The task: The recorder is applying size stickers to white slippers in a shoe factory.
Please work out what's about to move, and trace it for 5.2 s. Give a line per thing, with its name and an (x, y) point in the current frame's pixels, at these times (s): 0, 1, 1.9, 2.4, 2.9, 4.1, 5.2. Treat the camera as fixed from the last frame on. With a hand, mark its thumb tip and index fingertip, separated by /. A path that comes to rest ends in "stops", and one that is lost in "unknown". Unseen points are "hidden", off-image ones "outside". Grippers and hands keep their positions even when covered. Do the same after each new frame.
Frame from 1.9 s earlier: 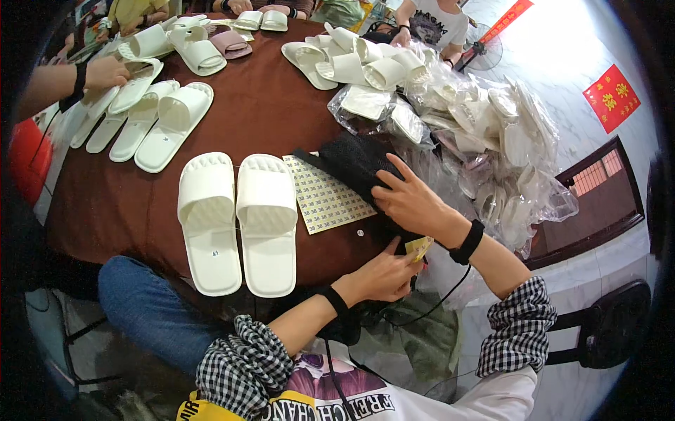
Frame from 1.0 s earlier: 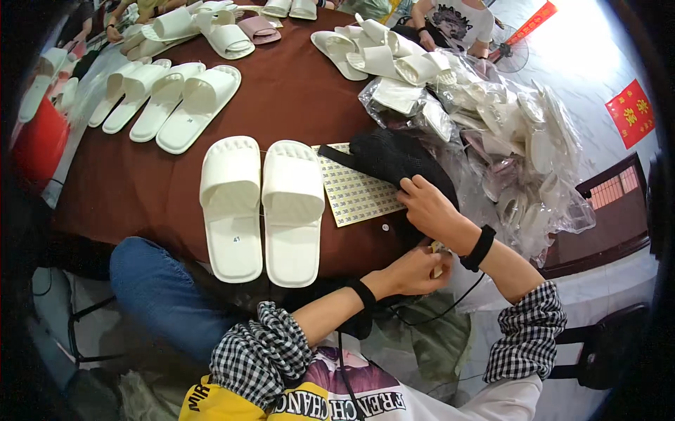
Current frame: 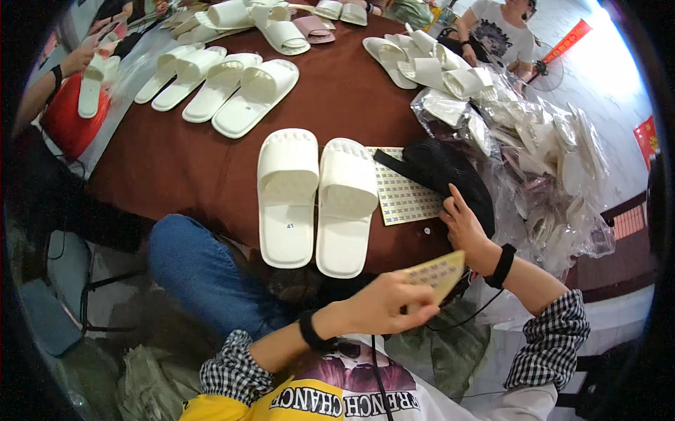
small yellow sticker sheet: (437, 275) (352, 256) (343, 251) (345, 256) (343, 254) (353, 260) (361, 266)
black mesh bag: (445, 174) (449, 176) (451, 183) stops
left hand: (434, 313)/(426, 308) (357, 283)/(356, 289) (350, 280)/(349, 289) (356, 288)/(352, 291) (350, 284)/(349, 288) (360, 299)/(354, 288) (349, 285)/(361, 269)
right hand: (456, 237)/(459, 230) (459, 248)/(462, 245) (474, 243)/(497, 210) (474, 251)/(499, 216) (462, 250)/(490, 214) (382, 280)/(382, 245) (368, 285)/(371, 272)

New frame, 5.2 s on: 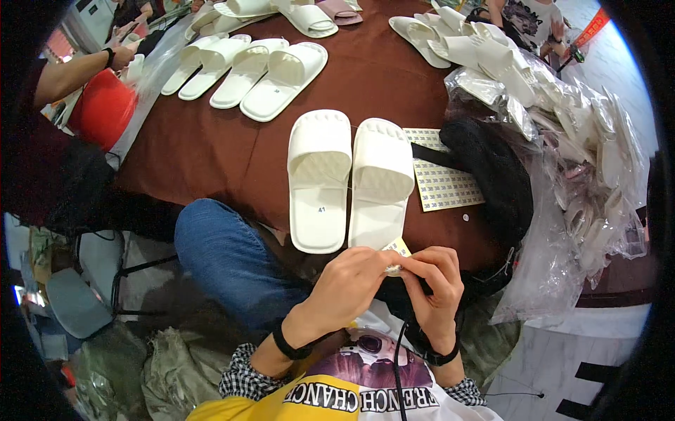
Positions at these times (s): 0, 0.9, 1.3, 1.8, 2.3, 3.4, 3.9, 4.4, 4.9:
small yellow sticker sheet: (395, 253) (391, 254) (392, 252) (392, 252) (390, 250) (384, 266) (382, 267) (382, 267) (379, 272)
left hand: (382, 273)/(395, 256) (376, 274)/(385, 256) (378, 270)/(385, 254) (377, 269)/(386, 254) (375, 267)/(382, 251) (368, 274)/(378, 260) stops
right hand: (401, 273)/(405, 259) (391, 274)/(398, 260) (391, 275)/(398, 265) (391, 273)/(401, 264) (391, 271)/(396, 262) (386, 206)/(391, 201) (385, 206)/(392, 202) (391, 209)/(390, 200) (393, 224)/(385, 207)

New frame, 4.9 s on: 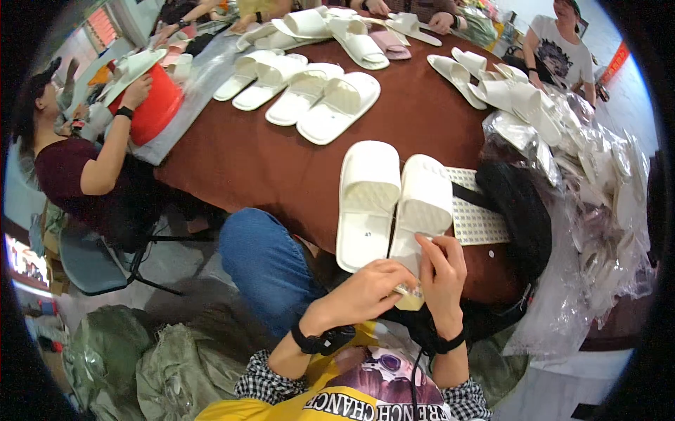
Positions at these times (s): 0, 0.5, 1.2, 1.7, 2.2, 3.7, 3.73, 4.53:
right hand: (426, 255)/(422, 238) (423, 258)/(424, 237) (423, 266)/(425, 241) (421, 266)/(423, 239) (421, 266)/(422, 238) (430, 272)/(432, 246) (431, 272)/(432, 248) (415, 195)/(406, 188)

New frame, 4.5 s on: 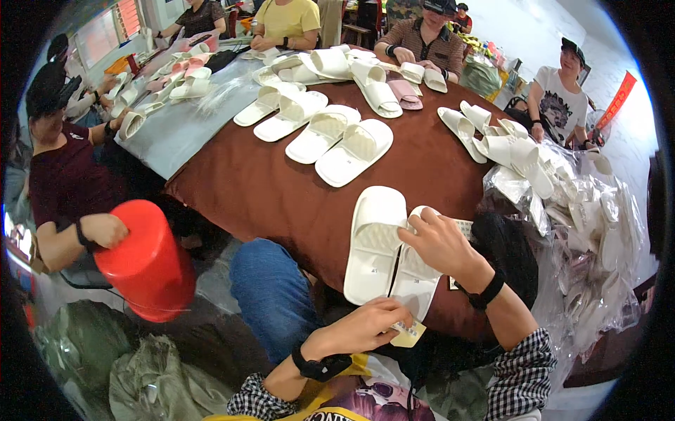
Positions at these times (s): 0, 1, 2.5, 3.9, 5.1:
small yellow sticker sheet: (407, 333) (399, 338) (401, 327) (419, 331) (418, 305)
pair of white slippers: (394, 256) (334, 107) (330, 100) stops
clear plastic bag: (515, 192) hidden (512, 193) (513, 189) (484, 210)
white slipper: (509, 184) hidden (504, 185) (499, 178) (454, 198)
white slipper: (538, 213) hidden (529, 204) (528, 197) (497, 213)
left hand: (395, 335)/(408, 325) (383, 345)/(398, 331) (384, 334)/(393, 319) (406, 337)/(415, 320) (408, 315)/(417, 303)
right hand: (415, 242)/(408, 235) (374, 107)/(377, 99) (542, 203)/(541, 194) (506, 206)/(509, 186) (462, 230)/(466, 216)

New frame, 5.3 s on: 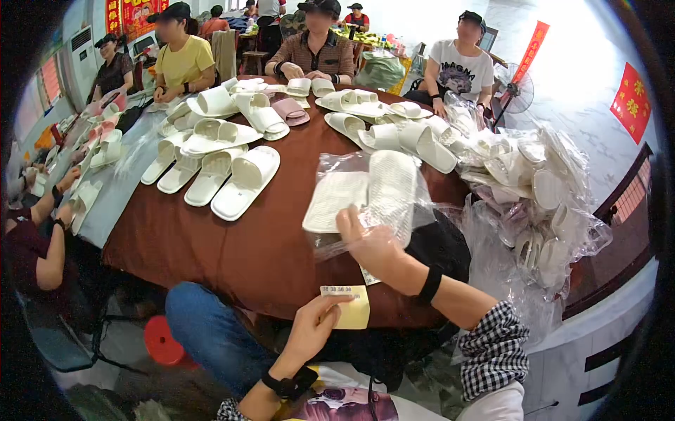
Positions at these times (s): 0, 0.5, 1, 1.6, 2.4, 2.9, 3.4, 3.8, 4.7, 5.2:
small yellow sticker sheet: (348, 306) (343, 268) (342, 277) (323, 263) (336, 272) (469, 264) (477, 258) (473, 262) (478, 248) (446, 243)
clear plastic bag: (367, 202) (335, 203) (344, 192) (347, 154) (492, 247) (520, 284) (523, 284) (522, 266) (488, 242) (457, 227)
white slipper: (335, 201) (317, 207) (326, 218) (313, 193) (317, 203) stops
white slipper: (391, 196) (368, 199) (382, 211) (381, 189) (372, 185) stops
left hand: (338, 311)/(347, 298) (324, 271)/(330, 257) (322, 282)/(330, 272) (291, 265)/(304, 256) (318, 281)/(326, 261) (457, 305)/(476, 272) (467, 293)/(471, 269) (467, 297)/(470, 271) (480, 281)/(480, 257) (441, 279)/(456, 245)
right hand: (358, 234)/(351, 211) (374, 161)/(371, 156) (363, 138)/(369, 144) (385, 62)/(384, 62) (557, 278)/(568, 244) (515, 340)/(535, 336) (527, 346)/(539, 328) (481, 239)/(482, 218) (482, 236)/(482, 228) (481, 246)/(478, 228)

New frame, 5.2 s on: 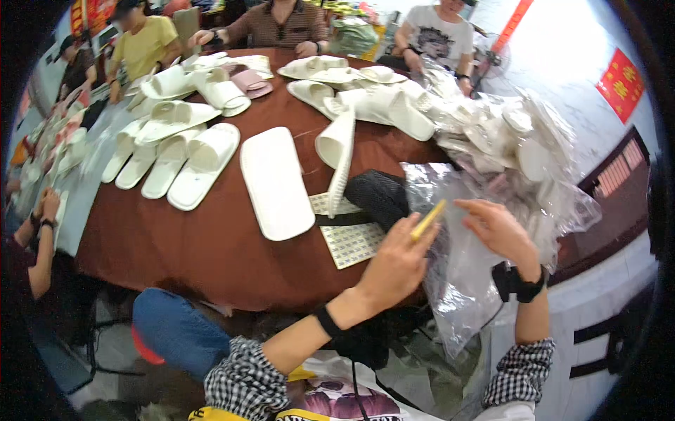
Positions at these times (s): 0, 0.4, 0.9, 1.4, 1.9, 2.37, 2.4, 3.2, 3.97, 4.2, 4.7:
small yellow sticker sheet: (427, 220) (376, 242) (393, 260) (373, 267) (304, 217) (296, 203) (295, 204) (273, 238) (282, 285) (344, 305) (292, 283)
clear plastic bag: (456, 247) (482, 251) (483, 245) (478, 234) (472, 256) stops
white slipper: (276, 183) (276, 183) (276, 183) (276, 183) (276, 183) (275, 168) (274, 170) (264, 166) (299, 264) (278, 203) (278, 203)
white slipper: (339, 156) (339, 156) (339, 156) (339, 156) (339, 156) (344, 149) (343, 148) (302, 157) (268, 231) (294, 235) (253, 215)
left hand: (422, 259)/(438, 223) (376, 280)/(386, 246) (389, 294)/(406, 260) (371, 301)/(384, 268) (319, 253)/(309, 210) (300, 237)/(293, 194) (296, 236)/(291, 195) (288, 255)/(275, 228) (297, 290)/(316, 280) (337, 319)/(354, 316) (300, 315)/(282, 279)
right hand: (466, 222)/(461, 202) (457, 228)/(469, 208) (457, 219)/(462, 208) (466, 207)/(470, 200) (479, 213)/(485, 214) (329, 219)/(351, 163) (328, 216)/(349, 160) (282, 218)/(273, 202) (277, 251)/(248, 226) (316, 226)/(314, 172) (282, 212)/(258, 165)

